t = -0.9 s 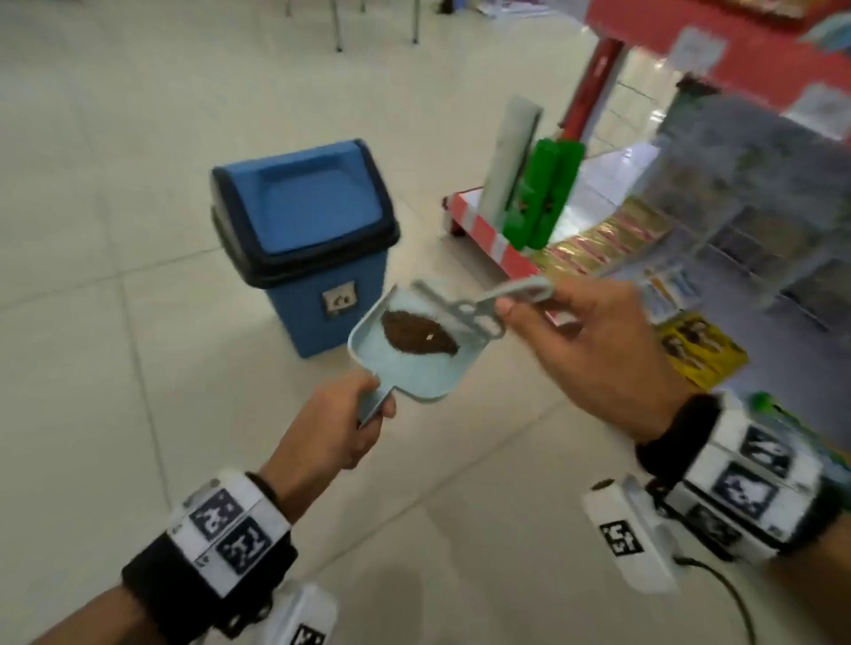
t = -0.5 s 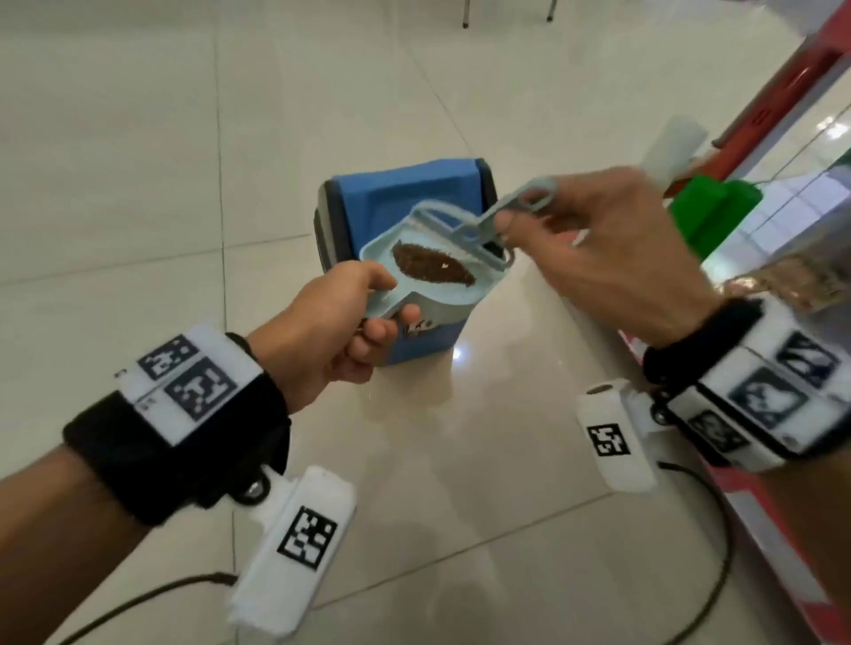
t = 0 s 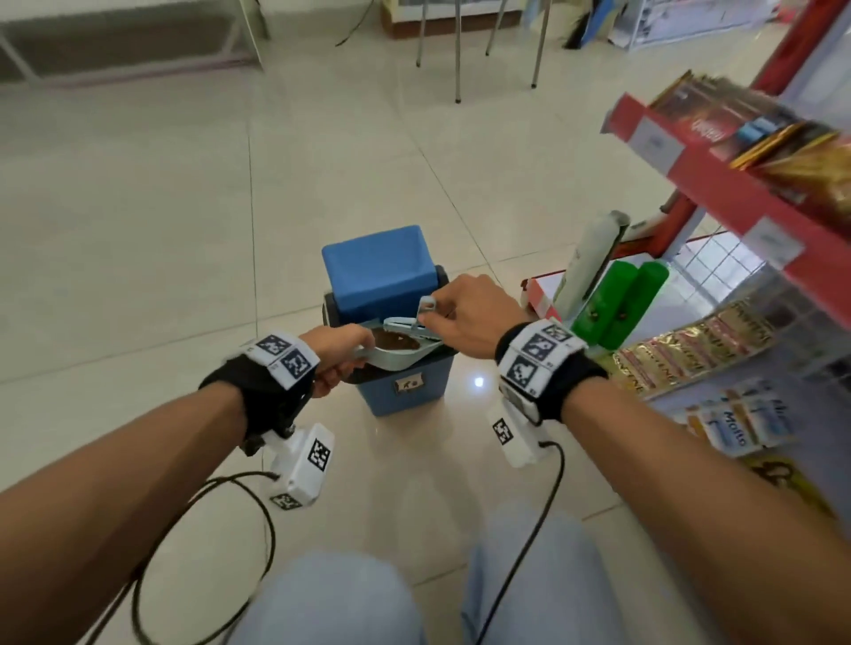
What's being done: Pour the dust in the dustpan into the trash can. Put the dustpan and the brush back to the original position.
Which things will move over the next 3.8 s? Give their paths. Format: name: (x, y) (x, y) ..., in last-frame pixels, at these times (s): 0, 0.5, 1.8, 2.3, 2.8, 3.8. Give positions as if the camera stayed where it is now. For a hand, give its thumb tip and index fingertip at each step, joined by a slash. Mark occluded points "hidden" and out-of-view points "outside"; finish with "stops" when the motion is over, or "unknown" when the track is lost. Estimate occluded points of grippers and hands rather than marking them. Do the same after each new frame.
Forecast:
light blue dustpan: (395, 351) (388, 320) (366, 328) (319, 364) (243, 433) (307, 416)
small light blue hand brush: (412, 323) (409, 284) (400, 271) (325, 317) (252, 394) (321, 402)
blue trash can swing lid: (380, 270) (387, 271) (367, 289) (371, 309) stops
left hand: (370, 348)/(363, 365) (374, 289)/(345, 305) (339, 295)/(329, 303) (272, 330)/(280, 332) (230, 373)/(238, 371) (292, 404)/(274, 401)
right hand: (421, 313)/(439, 334) (411, 277)/(416, 287) (427, 239)/(423, 250) (328, 293)/(335, 288) (241, 364)/(255, 379) (319, 380)/(328, 377)

